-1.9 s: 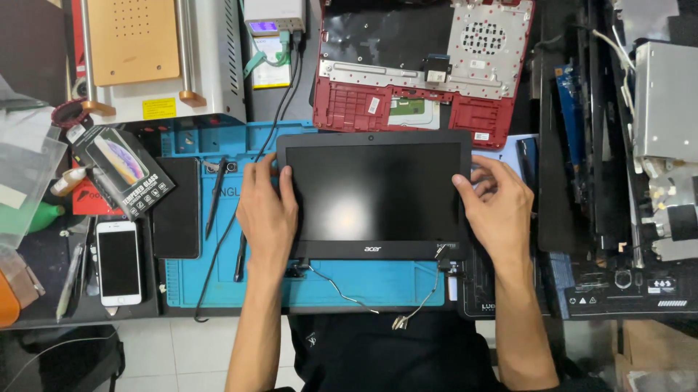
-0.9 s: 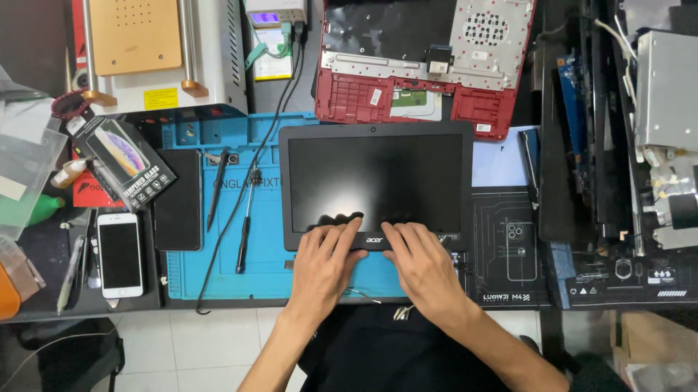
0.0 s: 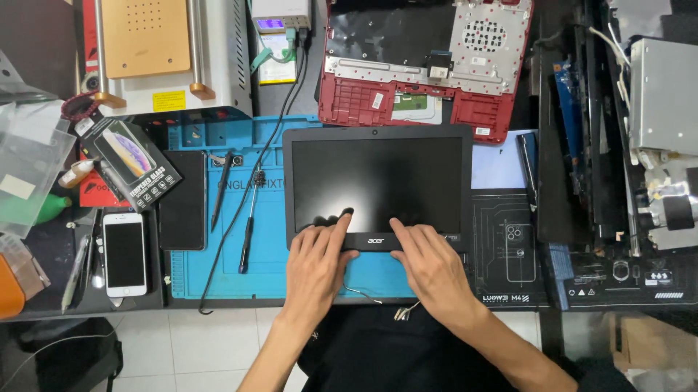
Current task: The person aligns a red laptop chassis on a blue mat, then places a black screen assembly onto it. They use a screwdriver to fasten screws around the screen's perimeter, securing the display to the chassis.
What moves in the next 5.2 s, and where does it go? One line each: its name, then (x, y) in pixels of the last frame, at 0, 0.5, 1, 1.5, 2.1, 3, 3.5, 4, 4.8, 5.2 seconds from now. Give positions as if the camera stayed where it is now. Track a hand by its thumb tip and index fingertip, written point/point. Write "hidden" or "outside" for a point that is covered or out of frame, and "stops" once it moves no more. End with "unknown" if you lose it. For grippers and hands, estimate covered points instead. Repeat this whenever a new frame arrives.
left hand: (355, 251)/(345, 210) (351, 250)/(345, 209) (341, 253)/(328, 208) (341, 252)/(338, 206) (341, 249)/(342, 198) (338, 250)/(336, 211) (341, 248)/(339, 210) (340, 251)/(344, 210) (336, 255)/(319, 218) (290, 223)/(268, 199)
right hand: (394, 254)/(394, 220) (386, 257)/(379, 216) (370, 252)/(367, 212) (370, 252)/(367, 207) (371, 249)/(369, 202) (374, 250)/(373, 213) (376, 252)/(375, 215) (387, 252)/(387, 215) (349, 269)/(343, 225) (310, 251)/(298, 213)

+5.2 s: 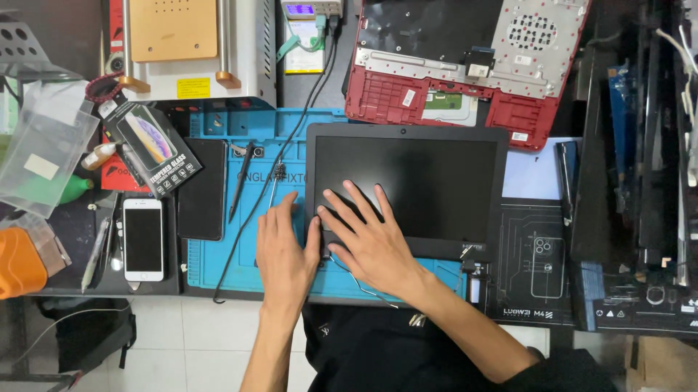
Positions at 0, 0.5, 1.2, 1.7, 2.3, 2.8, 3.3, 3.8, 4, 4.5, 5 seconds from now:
left hand: (313, 219)/(292, 192) (318, 217)/(304, 169) (315, 214)/(295, 175) (312, 209)/(284, 178) (317, 205)/(295, 183) (317, 203)/(299, 187) (314, 187)/(297, 178) (323, 149)/(297, 141) (324, 140)/(292, 139) (323, 132)/(296, 129) (338, 131)/(307, 116)
right hand: (331, 249)/(321, 209) (331, 242)/(323, 203) (331, 227)/(331, 169) (344, 217)/(329, 176) (347, 200)/(327, 164) (341, 196)/(326, 154) (344, 190)/(323, 152) (351, 178)/(323, 152) (361, 164)/(324, 149) (364, 162)/(326, 153) (373, 155)/(338, 139)

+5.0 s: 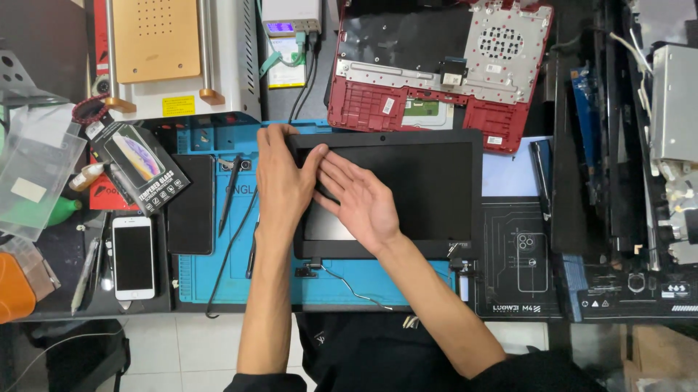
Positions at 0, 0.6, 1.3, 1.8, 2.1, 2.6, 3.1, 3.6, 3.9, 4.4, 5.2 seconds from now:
left hand: (322, 144)/(292, 131) (306, 132)/(286, 137) (306, 132)/(287, 138) (405, 151)/(403, 121) (410, 152)/(413, 128) (412, 149)/(413, 124) (442, 268)/(441, 235) (433, 267)/(436, 245) (426, 271)/(415, 244) (407, 274)/(403, 242) (326, 260)/(295, 220)
right hand: (356, 165)/(323, 151) (424, 160)/(394, 128) (456, 165)/(435, 125) (468, 171)/(442, 141) (503, 194)/(502, 161) (512, 197)/(499, 175) (487, 210)/(472, 206) (488, 211)/(472, 205) (488, 208)/(471, 204) (482, 209)/(464, 210) (491, 190)/(465, 182)

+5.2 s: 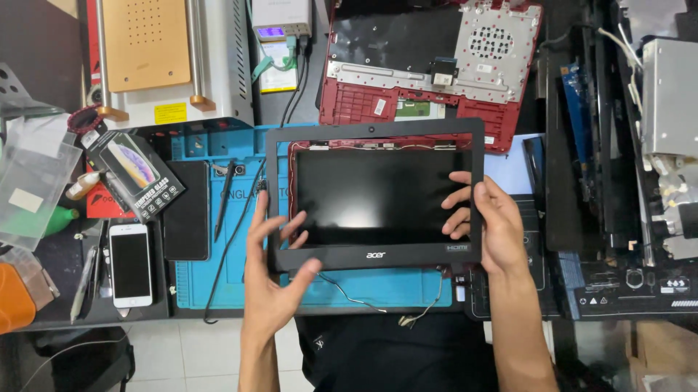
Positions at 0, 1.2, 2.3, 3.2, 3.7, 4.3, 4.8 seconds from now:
black Acer screen bezel: (374, 196) (427, 66) (424, 80) (424, 80) (424, 80) (422, 86) (418, 69)
laptop screen in red lid: (380, 197) (380, 197) (380, 218) (383, 226) (378, 223) (379, 234) (358, 230)
left hand: (316, 259)/(284, 219) (324, 67)/(321, 44) (296, 177)/(286, 170) (303, 192)/(290, 163) (296, 190)/(292, 184) (295, 194)/(282, 172) (269, 198)/(258, 170)
right hand: (483, 184)/(457, 176) (508, 65)/(544, 14) (468, 195)/(477, 169) (477, 192)/(488, 172) (481, 189)/(503, 162) (461, 188)/(465, 163) (432, 178)/(430, 156)

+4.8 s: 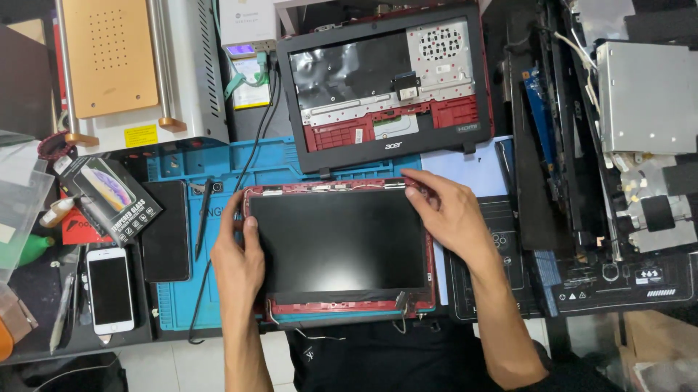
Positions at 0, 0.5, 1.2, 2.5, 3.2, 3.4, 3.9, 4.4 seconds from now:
laptop screen in red lid: (339, 246) (328, 243) (357, 186) (356, 185) (358, 187) stops
left hand: (250, 219)/(238, 192) (227, 224)/(213, 195) (267, 168)/(254, 147) (282, 204)/(265, 173) (297, 259)/(286, 255) (297, 259)/(286, 255) (284, 269)/(276, 263) (245, 260)/(223, 248)
right hand: (408, 191)/(406, 169) (399, 181)/(404, 149) (434, 150)/(448, 120) (349, 219)/(329, 181) (316, 251)/(302, 241) (316, 250)/(300, 245) (317, 248)/(289, 245) (316, 255)/(289, 243)

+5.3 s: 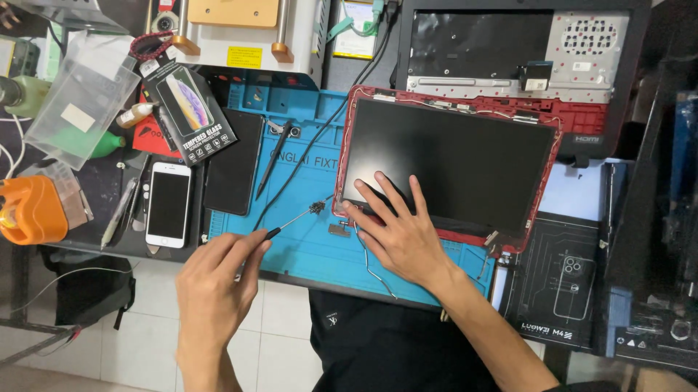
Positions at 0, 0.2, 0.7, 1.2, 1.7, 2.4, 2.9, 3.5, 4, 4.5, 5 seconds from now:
black-handled screwdriver: (276, 231) (285, 230) (290, 228) (330, 211) hidden hidden hidden hidden hidden hidden (350, 208)
left hand: (267, 245)/(263, 232) (273, 244)/(271, 231) (273, 241)/(271, 227) (289, 239)/(304, 223) (303, 220)/(311, 203) (303, 220)/(301, 219) (297, 224)/(304, 217) (288, 226)/(301, 213) (280, 235)/(308, 205) (291, 231)/(316, 205) (289, 226)/(298, 218)

